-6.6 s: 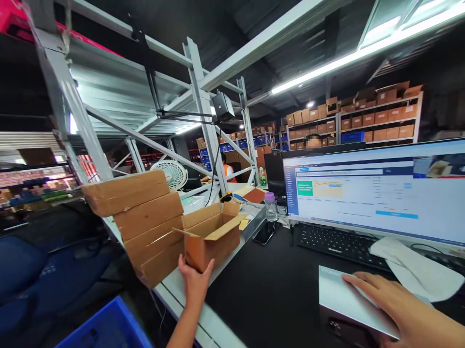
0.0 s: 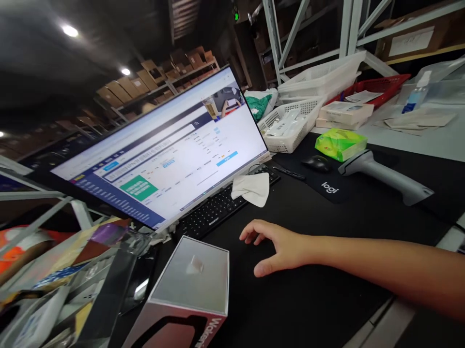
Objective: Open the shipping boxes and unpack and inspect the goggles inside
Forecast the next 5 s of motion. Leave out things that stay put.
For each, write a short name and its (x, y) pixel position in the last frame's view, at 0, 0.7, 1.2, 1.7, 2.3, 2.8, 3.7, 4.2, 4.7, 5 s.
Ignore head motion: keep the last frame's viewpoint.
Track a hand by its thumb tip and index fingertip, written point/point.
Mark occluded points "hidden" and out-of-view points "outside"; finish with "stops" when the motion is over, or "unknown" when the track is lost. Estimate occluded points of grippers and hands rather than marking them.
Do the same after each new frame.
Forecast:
silver goggles box sleeve: (185, 300) (199, 347) (215, 347) (219, 297) (203, 319) (190, 331) outside (193, 328) (210, 300) (212, 293)
right hand: (256, 284)/(242, 241) outside/(226, 264) outside/(241, 289) outside/(242, 260) outside/(238, 260) outside/(236, 265) outside/(234, 274) (248, 330)/(240, 265) (242, 292)/(264, 297) (248, 275)/(260, 289)

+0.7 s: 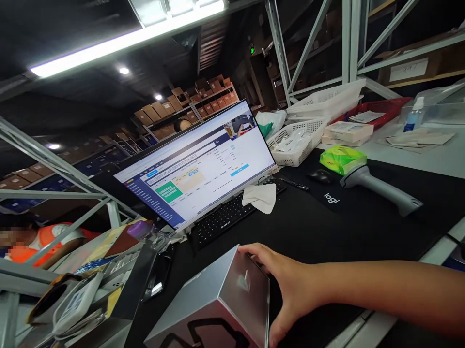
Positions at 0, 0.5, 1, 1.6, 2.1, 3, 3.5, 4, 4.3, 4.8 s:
silver goggles box sleeve: (214, 307) (226, 314) (230, 279) (216, 297) (206, 305) (199, 317) (208, 303) (222, 285) (223, 281) (224, 280)
right hand: outside/(236, 250) (271, 342)/(247, 269) (256, 332)/(249, 251) (263, 328)/(246, 255) (259, 315)/(244, 260) (259, 337)/(242, 265) (252, 306)/(247, 259) (248, 279)/(266, 287) (254, 268)/(264, 280) (264, 263)/(269, 270)

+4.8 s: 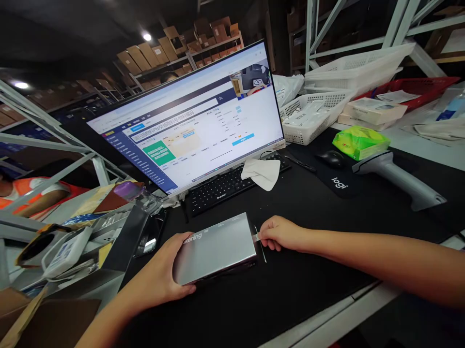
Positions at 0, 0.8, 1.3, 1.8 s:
silver goggles box sleeve: (216, 249) (232, 252) (243, 253) (240, 254)
silver inner box tray: hidden hidden (286, 240) (283, 229)
left hand: (187, 279)/(190, 237) (194, 285)/(200, 235) (202, 291)/(211, 238) (200, 297)/(201, 241)
right hand: (259, 239)/(265, 247) (279, 233)/(287, 244) (285, 235)/(301, 250) (285, 223)/(300, 235)

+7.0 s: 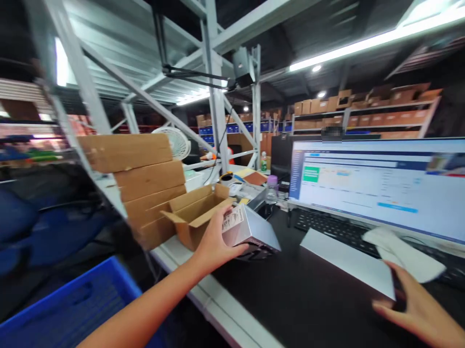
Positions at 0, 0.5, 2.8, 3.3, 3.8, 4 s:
silver goggles box sleeve: (251, 232) (270, 223) (262, 219) stops
silver inner box tray: (347, 271) (345, 267) (312, 294) (309, 293) (307, 293) (311, 297)
small white printed packet: hidden hidden (324, 298) (309, 317) hidden hidden
left hand: (246, 244)/(232, 207) (262, 228)/(264, 202) (289, 310)/(300, 318) unknown
right hand: (375, 299)/(381, 260) (377, 292)/(389, 255) (333, 310)/(330, 312) (328, 327)/(311, 327) (284, 306)/(282, 306) (294, 308)/(299, 312)

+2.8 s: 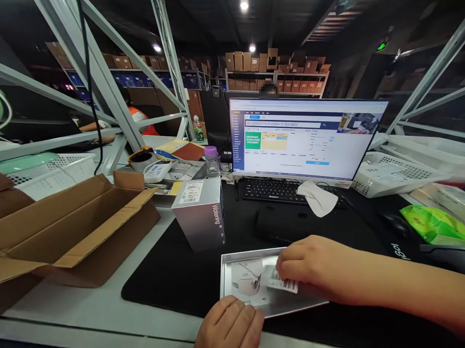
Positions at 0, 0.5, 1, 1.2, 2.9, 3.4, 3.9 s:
silver inner box tray: (270, 283) (265, 283) (261, 283) (264, 283) hidden hidden (278, 266)
black goggles case: (282, 227) (282, 227) (282, 227) (282, 227) (309, 200) (298, 216) (296, 226)
small white printed packet: (281, 280) (268, 300) hidden hidden (321, 263) stops
right hand: (289, 287)/(288, 291) (284, 298)/(270, 307) (242, 295)/(240, 295) (252, 288)/(257, 290) (332, 207)/(320, 211) (322, 215)/(307, 213) (317, 214)/(307, 220)

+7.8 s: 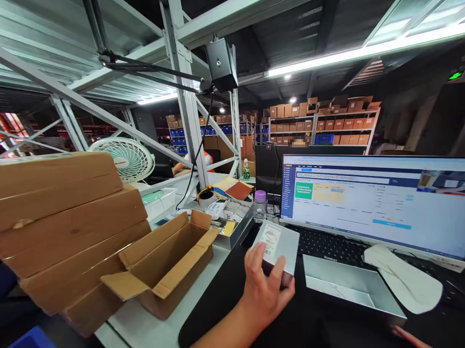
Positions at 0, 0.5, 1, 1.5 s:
silver goggles box sleeve: (275, 251) (274, 243) stops
black goggles case: hidden hidden (359, 331) outside
left hand: (284, 273)/(281, 259) (282, 259)/(278, 243) (313, 296)/(295, 258) (323, 345)/(330, 307)

